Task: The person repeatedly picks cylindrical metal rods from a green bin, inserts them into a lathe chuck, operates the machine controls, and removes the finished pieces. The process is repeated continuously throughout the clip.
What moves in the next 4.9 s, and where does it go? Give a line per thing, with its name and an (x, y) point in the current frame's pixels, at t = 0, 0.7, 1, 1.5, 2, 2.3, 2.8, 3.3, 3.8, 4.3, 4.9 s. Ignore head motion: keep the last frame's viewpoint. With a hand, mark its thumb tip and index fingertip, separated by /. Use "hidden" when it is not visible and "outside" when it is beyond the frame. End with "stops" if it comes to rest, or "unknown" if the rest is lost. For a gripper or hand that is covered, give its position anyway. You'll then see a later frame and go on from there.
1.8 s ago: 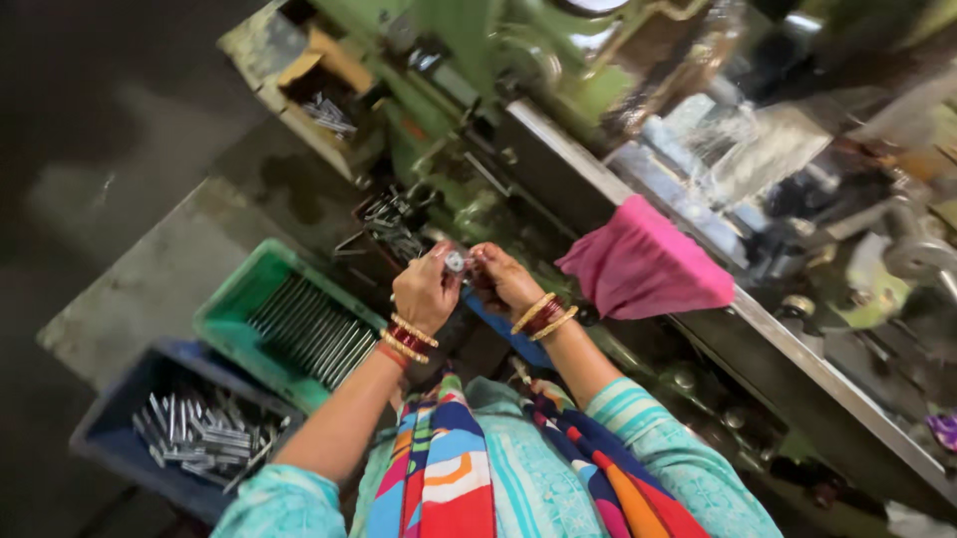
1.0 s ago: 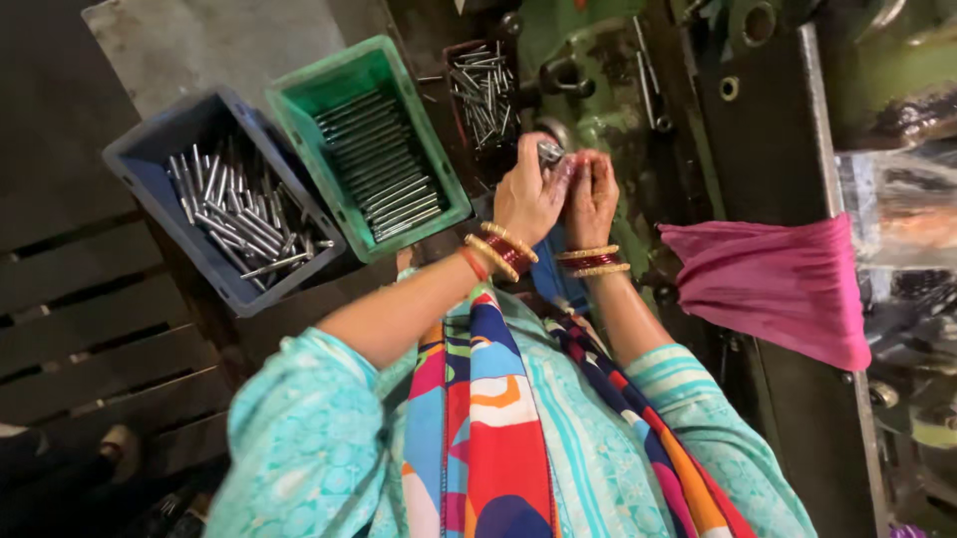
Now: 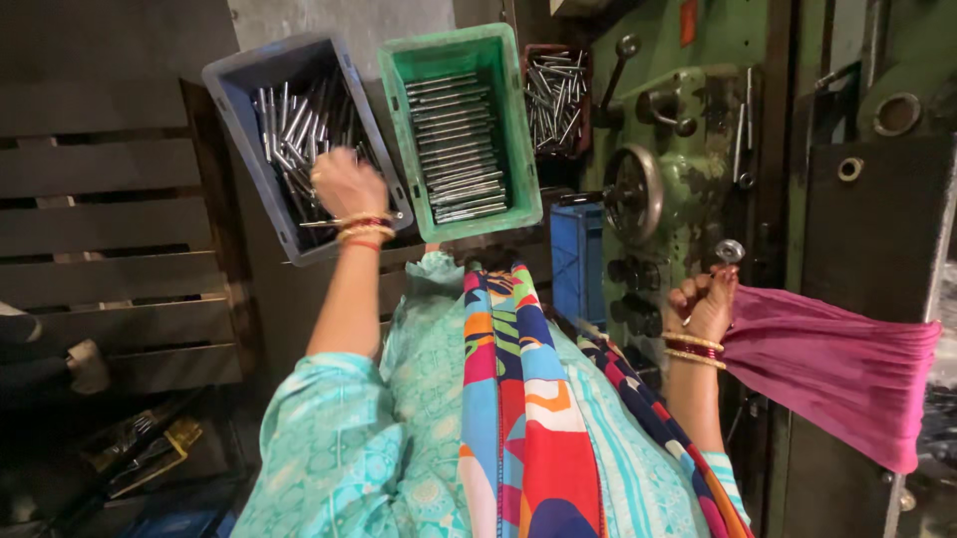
steel rod: hidden (439, 70) (467, 53) (652, 204) (705, 199) (698, 181) (670, 238) (579, 177) (597, 176) (604, 175) (612, 181)
round metal clamp collar: (730, 251) (702, 216) (692, 217) (692, 166) (702, 195) (700, 245) (677, 243) (582, 176) (600, 175) (607, 175) (615, 181)
small hex key: (689, 315) (668, 287) hidden hidden hidden hidden hidden (752, 356) (755, 354) (759, 348) (756, 343)
left hand: (375, 173)/(371, 172) (416, 98)/(423, 91) (482, 13)/(486, 24) (696, 199)/(716, 154) (712, 232)/(751, 216) (713, 251)/(703, 235) (703, 252)/(677, 234) (612, 182)/(582, 180) (631, 183)/(599, 182) (638, 182)/(606, 179) (645, 189)/(619, 181)
right hand: (727, 269)/(718, 273) (705, 241)/(700, 242) (696, 234)/(685, 238) (684, 194)/(662, 199) (707, 208)/(688, 216) (658, 227)/(625, 243) (685, 277)/(669, 275) (746, 351)/(733, 345) (748, 348)/(737, 344) (750, 346)/(740, 338) (746, 342)/(737, 333)

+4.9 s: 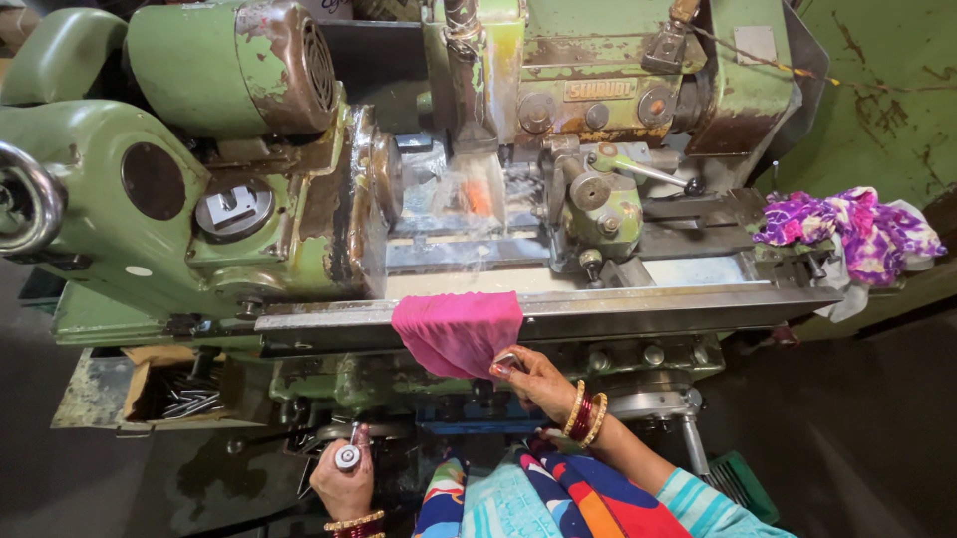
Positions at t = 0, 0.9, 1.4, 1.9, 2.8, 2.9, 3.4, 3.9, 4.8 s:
steel rod: (347, 460) (425, 410) (472, 339) (495, 213) (489, 206) stops
round metal clamp collar: (348, 457) (428, 406) (479, 337) (469, 187) (461, 185) stops
small hex key: (505, 357) (550, 347) hidden hidden hidden hidden hidden hidden hidden
tailstock lever with black knob: (655, 173) (655, 173) (655, 173) (655, 173) (636, 174) (637, 176) (638, 177) stops
left hand: (363, 430)/(352, 450) (447, 383)/(426, 399) (507, 308)/(478, 318) (481, 185)/(484, 187) (473, 179)/(473, 180) stops
right hand: (499, 369)/(496, 369) (543, 358)/(538, 357) (636, 288)/(632, 286) (718, 192)/(717, 170) (682, 210)/(670, 191) stops

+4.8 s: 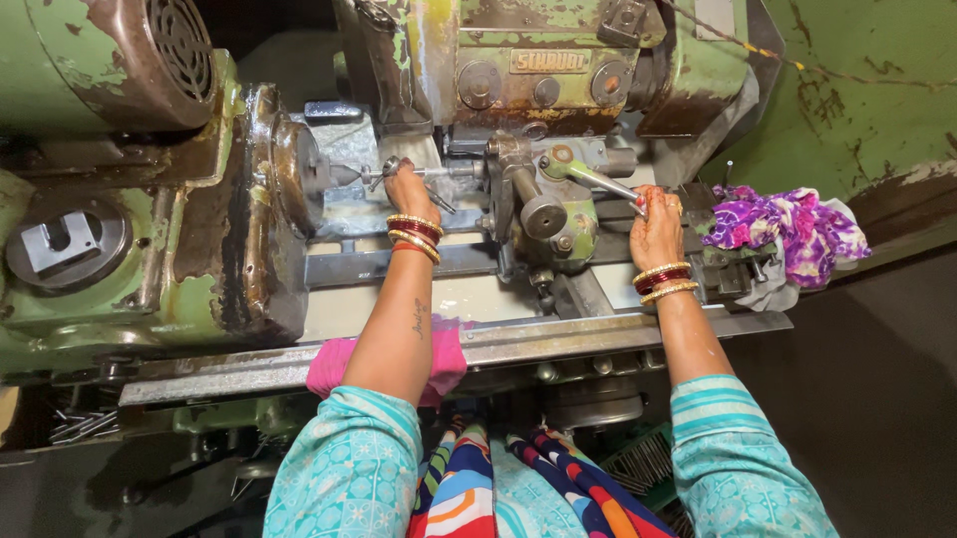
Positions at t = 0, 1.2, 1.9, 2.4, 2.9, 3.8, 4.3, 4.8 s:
steel rod: (429, 191) (405, 191) (408, 173) (404, 172) (403, 177) (400, 169) (390, 165) (390, 165)
steel rod: (425, 172) (412, 210) (413, 195) (409, 194) (401, 198) (403, 206) (408, 215) outside
round metal clamp collar: (392, 166) (369, 179) (370, 173) (366, 173) (367, 177) (359, 171) (348, 168) (348, 168)
round metal clamp collar: (366, 175) hidden hidden hidden hidden hidden hidden outside
left hand: (405, 161)/(408, 164) (378, 170)/(389, 178) (372, 161)/(382, 162) (374, 154)/(377, 151) (369, 163)/(377, 160) (388, 164)/(394, 168) (432, 226)/(394, 203) outside
right hand: (650, 217)/(639, 193) (636, 195)/(640, 192) (636, 203)/(639, 197) (634, 211)/(634, 200) (637, 213)/(639, 205) (838, 298)/(843, 281) (680, 352)/(674, 347) (290, 352)/(278, 320)

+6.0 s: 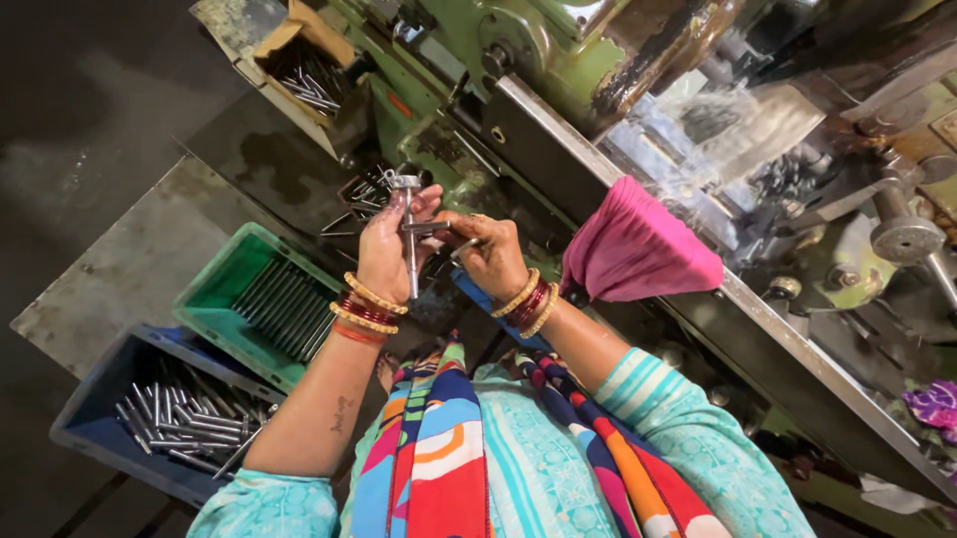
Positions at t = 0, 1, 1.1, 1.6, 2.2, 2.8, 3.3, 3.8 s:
steel rod: (410, 239) (397, 244) (401, 243) (283, 279) (374, 262) (397, 273) (451, 258) (392, 353)
round metal clamp collar: (404, 181) (381, 182) (387, 182) (249, 240) (376, 252) (410, 267) (453, 244) (619, 228)
small hex key: (465, 247) (448, 284) (451, 283) (440, 260) (429, 235) (426, 267) hidden hidden
flat metal gauge: (426, 227) (411, 267) (415, 266) (589, 75) hidden hidden hidden hidden
left hand: (397, 197)/(423, 199) (367, 208)/(387, 198) (374, 208)/(396, 197) (260, 249)/(257, 250) (388, 251)/(367, 233) (413, 272)/(404, 249) (461, 249)/(448, 244) (416, 330)/(410, 354)
right hand: (472, 254)/(437, 224) (454, 275)/(420, 254) (452, 276)/(420, 257) (589, 89)/(578, 57) (434, 229)/(429, 238) (429, 251)/(430, 266) (485, 225)/(481, 230) (638, 238)/(639, 241)

